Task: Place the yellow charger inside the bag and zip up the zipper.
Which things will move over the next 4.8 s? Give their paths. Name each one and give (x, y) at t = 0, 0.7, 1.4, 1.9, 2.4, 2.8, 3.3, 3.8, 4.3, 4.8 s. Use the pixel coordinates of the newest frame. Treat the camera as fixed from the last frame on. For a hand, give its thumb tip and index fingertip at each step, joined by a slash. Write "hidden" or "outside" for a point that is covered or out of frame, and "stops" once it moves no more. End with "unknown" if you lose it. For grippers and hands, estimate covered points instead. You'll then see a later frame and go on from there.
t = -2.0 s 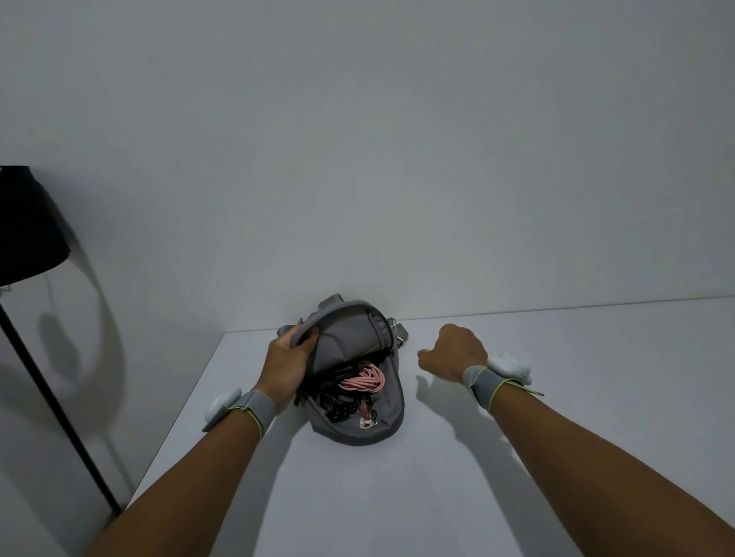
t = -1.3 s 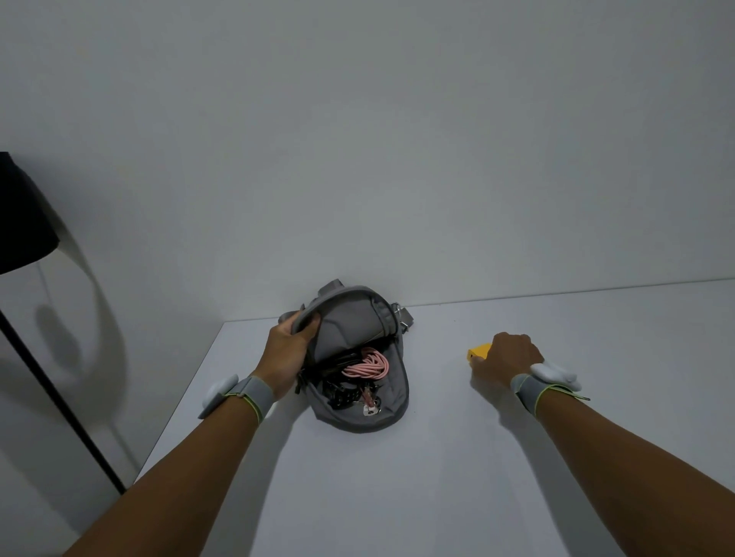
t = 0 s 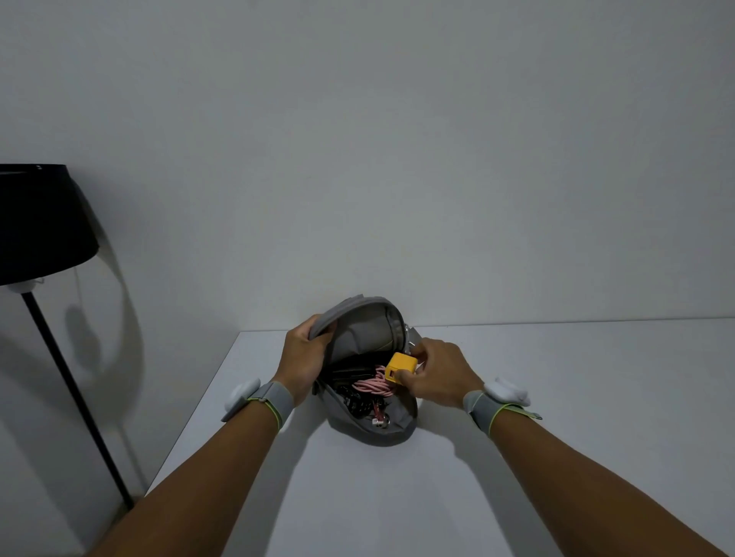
gray sling bag: (365, 368) (361, 378) (360, 380) (356, 380) (352, 381) (351, 367) (356, 373) (353, 373) stops
yellow charger: (401, 368) (383, 373) (386, 380) hidden hidden hidden hidden hidden hidden hidden
left hand: (335, 327)/(345, 320) (329, 337)/(337, 326) (342, 374)/(351, 363) (345, 397)/(361, 394) (323, 384)/(330, 369) (284, 366)/(288, 385) (285, 401)/(292, 409) (294, 396)/(295, 400) (330, 376)/(320, 420) (337, 384)/(329, 406)
right hand: (397, 370)/(413, 363) (387, 373)/(396, 368) (423, 375)/(413, 381) (403, 386)/(420, 396) (390, 364)/(409, 361) (297, 402)/(302, 390) (298, 413)/(301, 403) (314, 427)/(314, 423) (315, 419)/(336, 417) (347, 420)/(356, 404)

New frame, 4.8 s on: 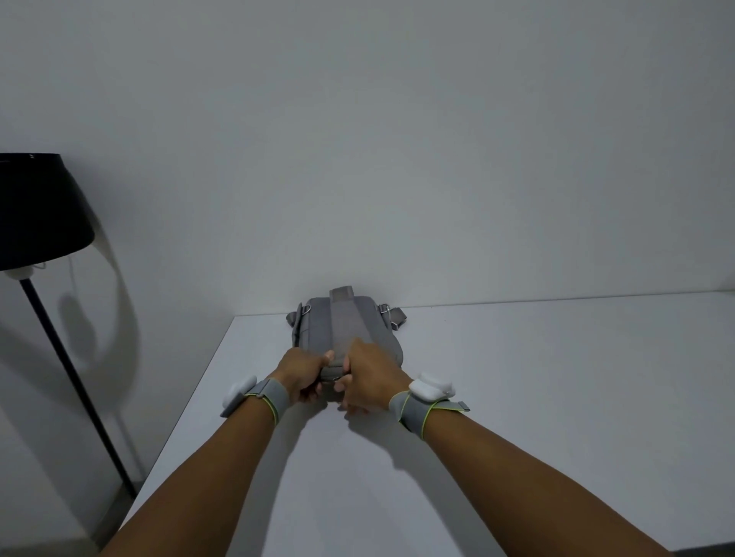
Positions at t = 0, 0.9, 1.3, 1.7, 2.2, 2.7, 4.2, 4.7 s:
gray sling bag: (346, 339) (343, 337) (341, 339) (342, 336) (345, 335) (348, 328) (352, 255) (351, 256)
left hand: (332, 354)/(325, 373) (310, 356)/(300, 361) (304, 360)/(302, 361) (305, 356)/(302, 358) (311, 343)/(305, 349) (304, 284)/(304, 321) (337, 262)/(317, 252) (339, 250)/(321, 247)
right hand: (343, 383)/(350, 370) (404, 371)/(403, 367) (399, 362)/(402, 350) (396, 350)/(402, 343) (394, 356)/(400, 339) (364, 348)/(373, 320) (366, 247)/(378, 244) (361, 243)/(373, 246)

